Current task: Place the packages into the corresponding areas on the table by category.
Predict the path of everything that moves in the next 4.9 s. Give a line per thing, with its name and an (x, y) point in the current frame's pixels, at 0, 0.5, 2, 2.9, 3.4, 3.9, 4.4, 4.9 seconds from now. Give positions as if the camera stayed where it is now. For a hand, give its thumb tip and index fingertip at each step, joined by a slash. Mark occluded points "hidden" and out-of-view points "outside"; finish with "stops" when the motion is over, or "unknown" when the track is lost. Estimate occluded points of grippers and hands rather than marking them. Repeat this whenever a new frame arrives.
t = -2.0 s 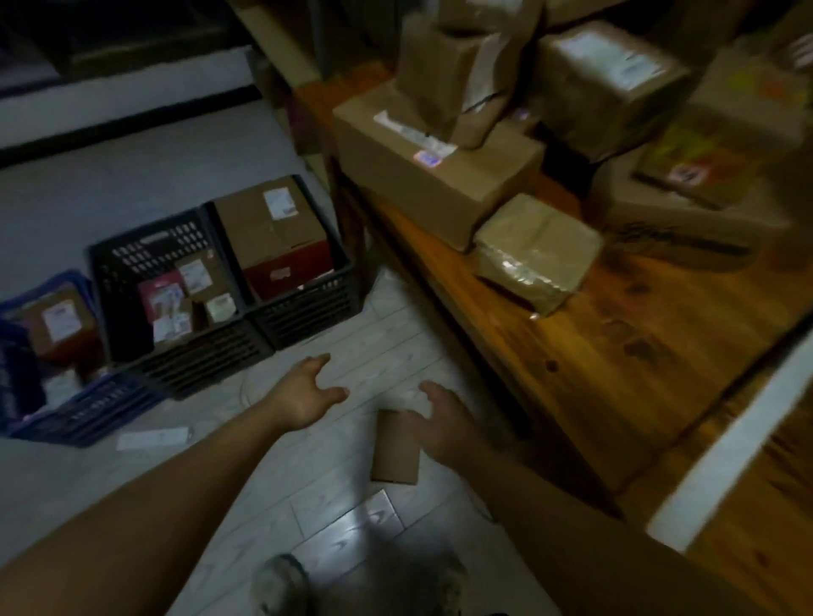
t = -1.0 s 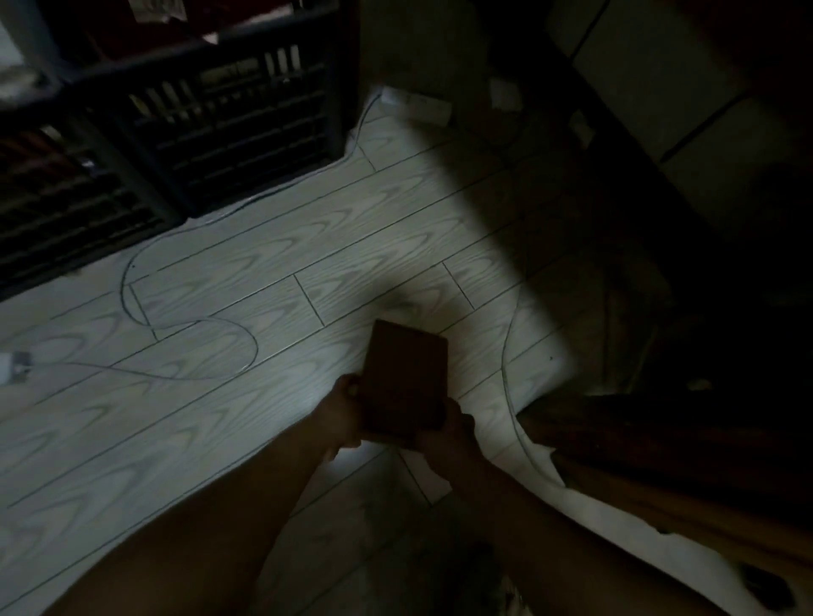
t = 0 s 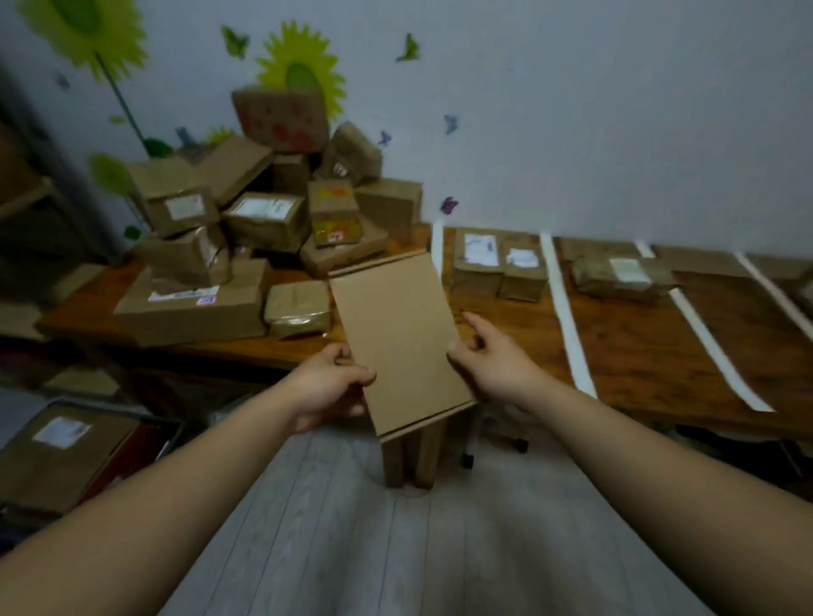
flat brown cardboard box: (401, 344) (527, 283) (576, 200) (492, 322) (487, 337) (472, 333) stops
small square parcel wrapped in clear tape: (299, 309) (299, 309) (299, 309) (299, 309) (299, 309) (299, 309) (298, 308) (320, 309)
left hand: (373, 372)/(369, 357) (488, 288)/(469, 248) (531, 171)/(527, 152) (468, 315)/(459, 294) (469, 336)/(461, 313) (415, 303)/(399, 279) (281, 308)/(275, 304) (311, 308)/(288, 285)
right hand: (447, 342)/(462, 306) (594, 286)/(574, 267) (616, 208)/(621, 187) (515, 330)/(523, 304) (502, 347)/(504, 330) (462, 304)/(466, 288) (312, 296)/(326, 286) (338, 303)/(343, 302)

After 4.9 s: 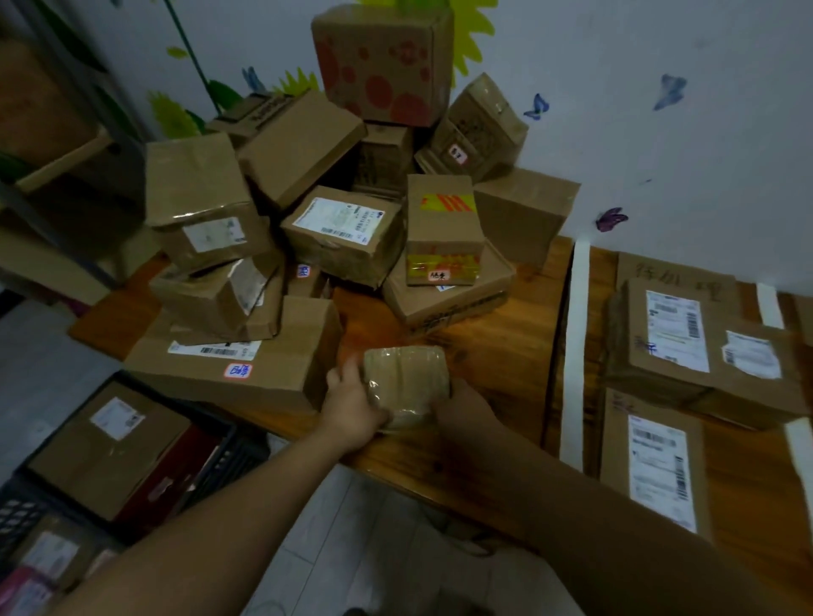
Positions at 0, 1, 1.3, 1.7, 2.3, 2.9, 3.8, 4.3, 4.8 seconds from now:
small square parcel wrapped in clear tape: (405, 386) (433, 270) (436, 285) (581, 345) outside outside outside outside outside
left hand: (394, 407)/(364, 353) (394, 242)/(375, 216) (365, 243)/(390, 248) (554, 350)/(515, 251) outside outside outside (770, 437)/(714, 353) (391, 334)/(345, 275)
right hand: (435, 401)/(440, 387) (528, 245)/(491, 280) (489, 283)/(494, 265) (653, 410)/(681, 340) outside outside outside outside (521, 312)/(529, 276)

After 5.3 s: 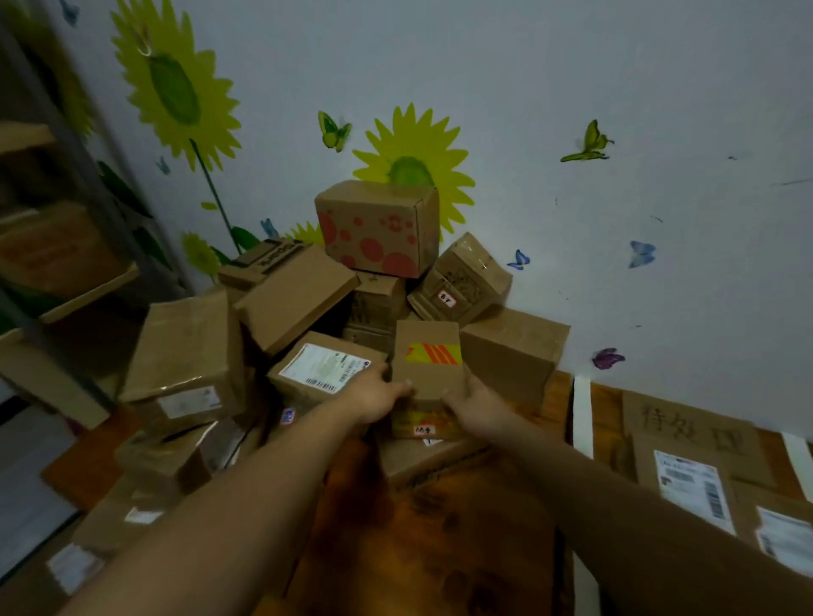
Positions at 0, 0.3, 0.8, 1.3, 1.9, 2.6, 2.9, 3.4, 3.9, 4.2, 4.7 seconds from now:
box with yellow and red tape: (427, 377) (428, 379) (416, 332) (422, 428) outside outside outside outside outside outside outside
left hand: (413, 377)/(397, 369) (415, 360)/(409, 365) (348, 318)/(348, 318) (312, 410)/(321, 366) unknown
right hand: (443, 384)/(454, 371) (443, 361)/(457, 356) (402, 358)/(429, 322) (428, 472)/(438, 389) unknown

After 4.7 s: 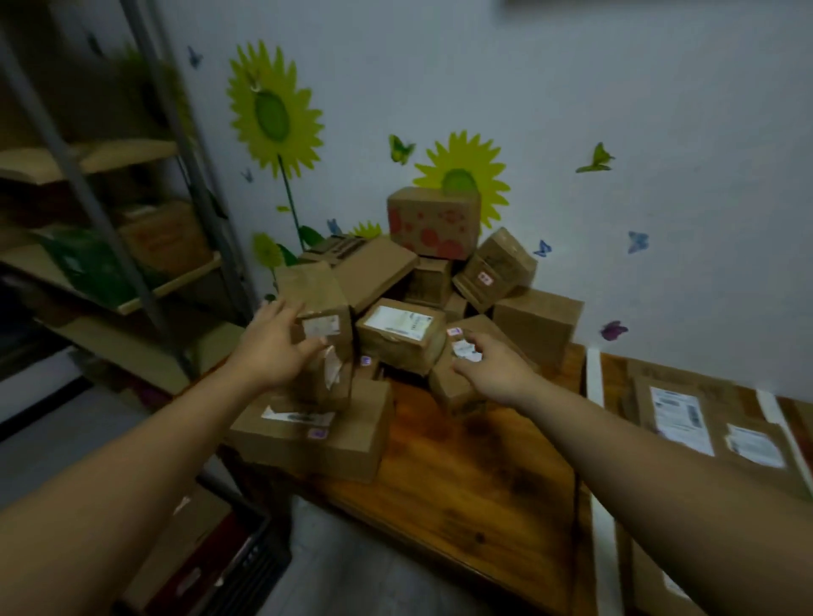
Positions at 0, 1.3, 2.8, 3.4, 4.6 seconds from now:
oblong taped box with barcode label and handwriting: (314, 302) (449, 311) outside outside outside
left hand: (324, 332)/(299, 295) (413, 315)/(419, 303) outside outside outside
right hand: (447, 354)/(459, 331) (499, 299)/(476, 310) outside outside outside

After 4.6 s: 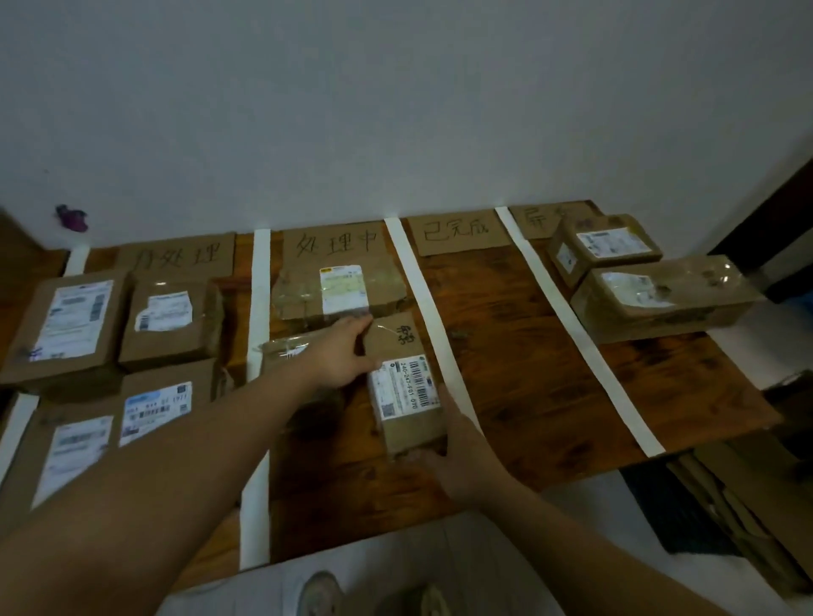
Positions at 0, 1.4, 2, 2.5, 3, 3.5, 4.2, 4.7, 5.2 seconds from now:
oblong taped box with barcode label and handwriting: (404, 384) (353, 298) (691, 313) outside outside outside hidden hidden hidden
left hand: (382, 361)/(370, 312) (324, 320)/(276, 259) (537, 319)/(501, 262) (717, 363)/(697, 326) (710, 373)/(678, 345) (718, 347)/(668, 321) outside outside unknown
right hand: (403, 451)/(425, 379) (462, 318)/(461, 274) (673, 325)/(702, 265) outside (775, 363)/(760, 331) (780, 325)/(761, 299) (329, 555)/(290, 452) outside outside

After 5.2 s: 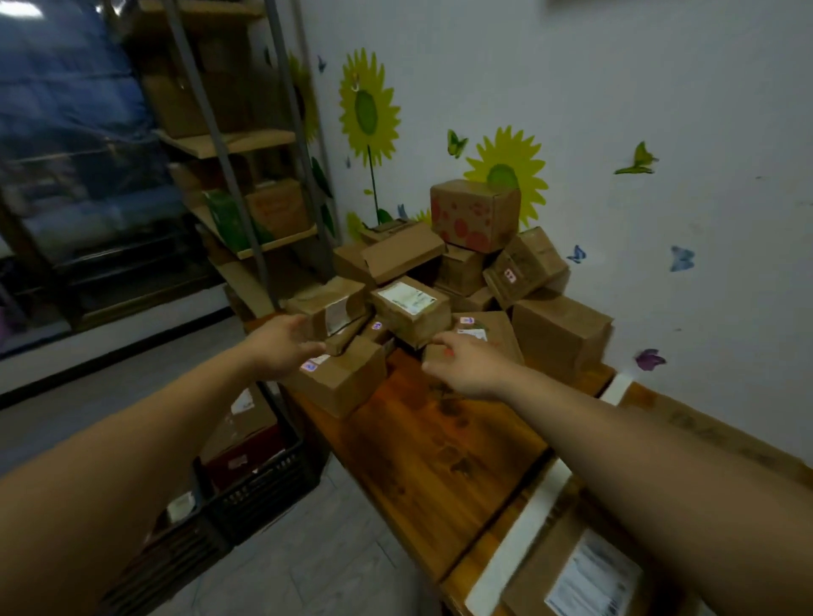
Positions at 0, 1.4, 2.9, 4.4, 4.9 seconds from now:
dented small box with folded white label: (327, 306) (348, 269) outside outside outside
left hand: (325, 342)/(306, 312) (315, 263)/(343, 277) outside outside outside
right hand: (419, 358)/(431, 331) (354, 257)/(391, 243) outside outside outside

